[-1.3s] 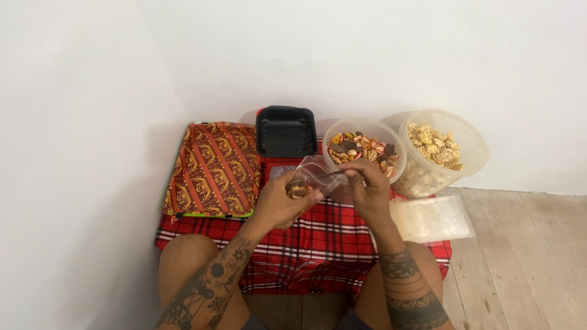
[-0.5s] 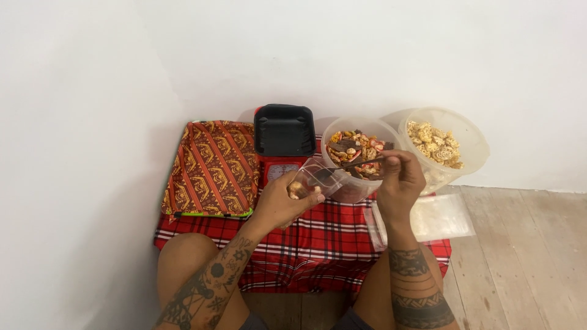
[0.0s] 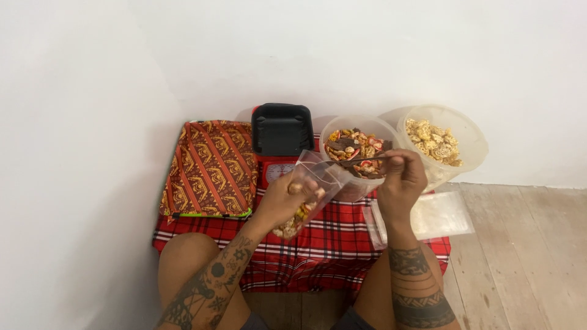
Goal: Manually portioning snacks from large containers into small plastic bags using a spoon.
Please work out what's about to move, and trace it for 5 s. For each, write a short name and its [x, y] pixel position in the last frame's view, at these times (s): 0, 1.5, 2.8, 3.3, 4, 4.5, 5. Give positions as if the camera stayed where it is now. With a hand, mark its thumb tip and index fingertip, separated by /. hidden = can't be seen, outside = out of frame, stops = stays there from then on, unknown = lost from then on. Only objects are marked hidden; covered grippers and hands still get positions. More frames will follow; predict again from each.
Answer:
small clear zip bag of mixed snacks: [307, 194] [300, 197] [297, 197] [294, 195] [273, 174] [295, 107] [280, 117]
metal spoon: [358, 160] [347, 165] [357, 168] [344, 180] stops
left hand: [321, 191]/[315, 187] [294, 169]/[304, 177] [293, 164]/[295, 196] [283, 165]/[299, 182] [239, 156]/[278, 152] [290, 152]/[281, 129] [284, 134]/[276, 129]
right hand: [398, 155]/[384, 154] [385, 156]/[370, 158] [366, 162]/[367, 162] [345, 198]/[353, 173] [274, 208]/[291, 168] [282, 137]/[312, 103] [271, 138]/[293, 120]

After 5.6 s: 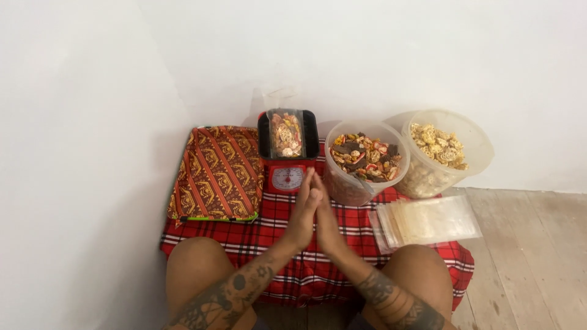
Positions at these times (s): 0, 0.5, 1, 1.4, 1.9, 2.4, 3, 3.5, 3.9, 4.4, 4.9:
small clear zip bag of mixed snacks: [286, 128] [286, 128] [286, 128] [286, 128] [286, 128] [286, 128] [286, 128] [287, 125] [288, 109] [272, 157] [275, 161]
left hand: [320, 190]/[315, 172] [322, 201]/[313, 178] [315, 195]/[305, 169] [315, 224]/[308, 197] [195, 253]/[289, 197] [221, 149]/[253, 144] [247, 150]/[269, 147] [279, 151]/[260, 128] [282, 145]/[266, 123] [302, 181]/[280, 155] [304, 180]/[280, 153]
right hand: [319, 197]/[314, 173] [315, 195]/[315, 174] [320, 192]/[311, 174] [321, 215]/[300, 218] [442, 239]/[349, 186] [341, 180]/[325, 184] [337, 182]/[328, 209] [290, 137]/[311, 118] [289, 132]/[312, 110] [306, 197]/[301, 183] [363, 202]/[355, 187]

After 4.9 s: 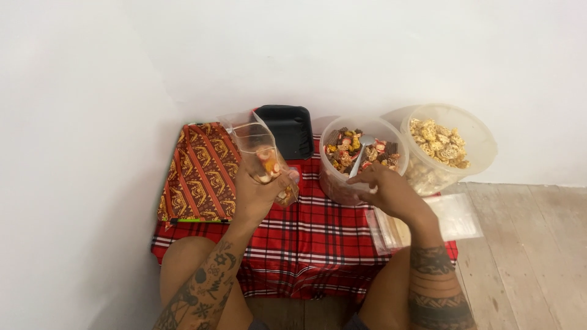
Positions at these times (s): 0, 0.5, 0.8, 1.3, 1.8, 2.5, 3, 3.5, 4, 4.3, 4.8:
small clear zip bag of mixed snacks: [267, 161] [261, 155] [269, 159] [274, 158] [274, 161] [280, 171] [287, 179] stops
metal spoon: [360, 158] [360, 158] [356, 155] [360, 155] [365, 149] [373, 158] [372, 162] [372, 156] stops
left hand: [298, 180]/[273, 152] [295, 171]/[271, 148] [307, 177]/[280, 149] [306, 179]/[282, 151] [305, 180]/[282, 152] [296, 181]/[279, 145] [299, 186]/[294, 152] [316, 190]/[297, 155] [308, 176]/[293, 153] [309, 178]/[295, 160] [310, 180]/[288, 149]
right hand: [360, 201]/[352, 185] [398, 143]/[393, 142] [362, 170]/[348, 166] [362, 173]/[348, 172] [369, 145]/[361, 142] [386, 151]/[387, 147] [383, 157]/[382, 159] [391, 152]/[388, 149] [381, 148]/[380, 153] [384, 146]/[380, 149] [389, 151]/[385, 151]

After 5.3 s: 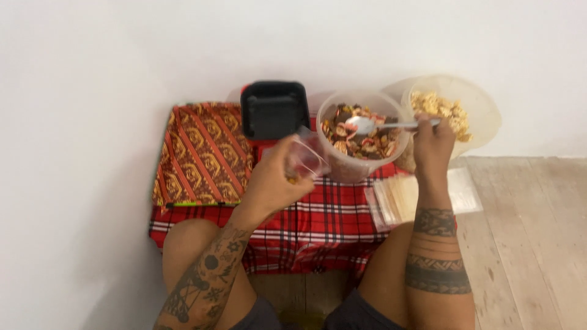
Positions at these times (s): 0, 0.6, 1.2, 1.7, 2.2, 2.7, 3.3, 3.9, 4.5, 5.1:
small clear zip bag of mixed snacks: [301, 163] [308, 177] [295, 212] [293, 213] [294, 212] [293, 209] [294, 203] [297, 193] [297, 194] [300, 181]
metal spoon: [390, 125] [336, 153] [342, 166] [343, 161] [343, 162] [360, 147] [361, 141] [368, 139] [369, 143] [395, 129]
left hand: [311, 182]/[296, 141] [320, 193]/[306, 157] [317, 206]/[330, 181] [307, 199]/[323, 180] [307, 198]/[320, 180] [311, 193]/[321, 172] [315, 186]/[321, 163] [317, 178]/[313, 157] [322, 174]/[314, 154] [326, 182]/[303, 150]
right hand: [421, 119]/[415, 118] [346, 145]/[341, 149] [356, 161]/[349, 163] [364, 155]/[355, 154] [361, 154]/[350, 153] [388, 136]/[376, 135] [366, 138]/[363, 139] [383, 131]/[375, 133] [387, 134]/[378, 136] [426, 122]/[413, 123]

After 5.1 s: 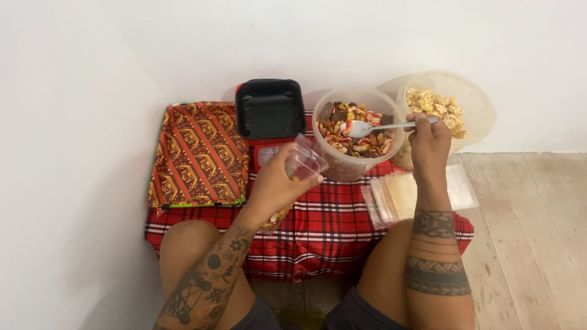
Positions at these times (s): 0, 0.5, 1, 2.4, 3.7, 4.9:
small clear zip bag of mixed snacks: [295, 179] [297, 180] [293, 206] [286, 221] [295, 175] [290, 171]
metal spoon: [390, 126] [322, 159] [325, 163] [326, 184] [361, 145] [369, 127]
left hand: [321, 180]/[298, 147] [325, 187]/[306, 153] [320, 196]/[322, 172] [301, 220]/[330, 199] [312, 186]/[307, 142] [305, 165]/[290, 124]
right hand: [420, 118]/[408, 119] [333, 152]/[323, 156] [338, 157]/[330, 162] [351, 169]/[340, 175] [366, 143]/[356, 144] [397, 118]/[390, 120]

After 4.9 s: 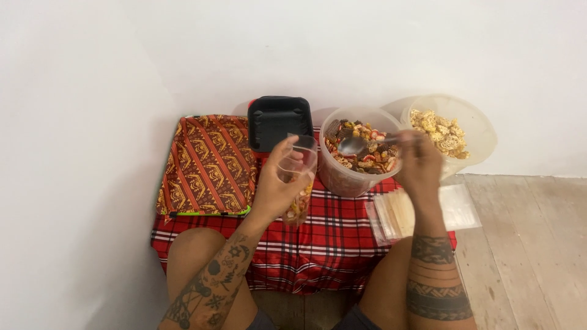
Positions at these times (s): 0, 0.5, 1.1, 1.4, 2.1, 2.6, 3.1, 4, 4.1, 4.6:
small clear zip bag of mixed snacks: [297, 182] [284, 176] [291, 175] [296, 179] [298, 180] [302, 177] stops
metal spoon: [374, 142] [371, 145] [377, 143] [381, 142] [368, 151] [375, 143] [364, 148] [369, 148] [364, 150] [364, 146]
left hand: [312, 176]/[298, 137] [274, 149]/[281, 140] [312, 176]/[293, 140] [321, 184]/[296, 151] [325, 184]/[300, 154] [324, 190]/[302, 160] [324, 188]/[303, 164] [325, 193]/[303, 167] stops
right hand: [401, 134]/[394, 136] [384, 139]/[381, 142] [402, 138]/[398, 144] [404, 137]/[396, 139] [389, 145]/[378, 146] [406, 136]/[394, 138] [380, 140]/[372, 141] [384, 139]/[378, 141] [378, 143]/[373, 144] [387, 142]/[376, 144]

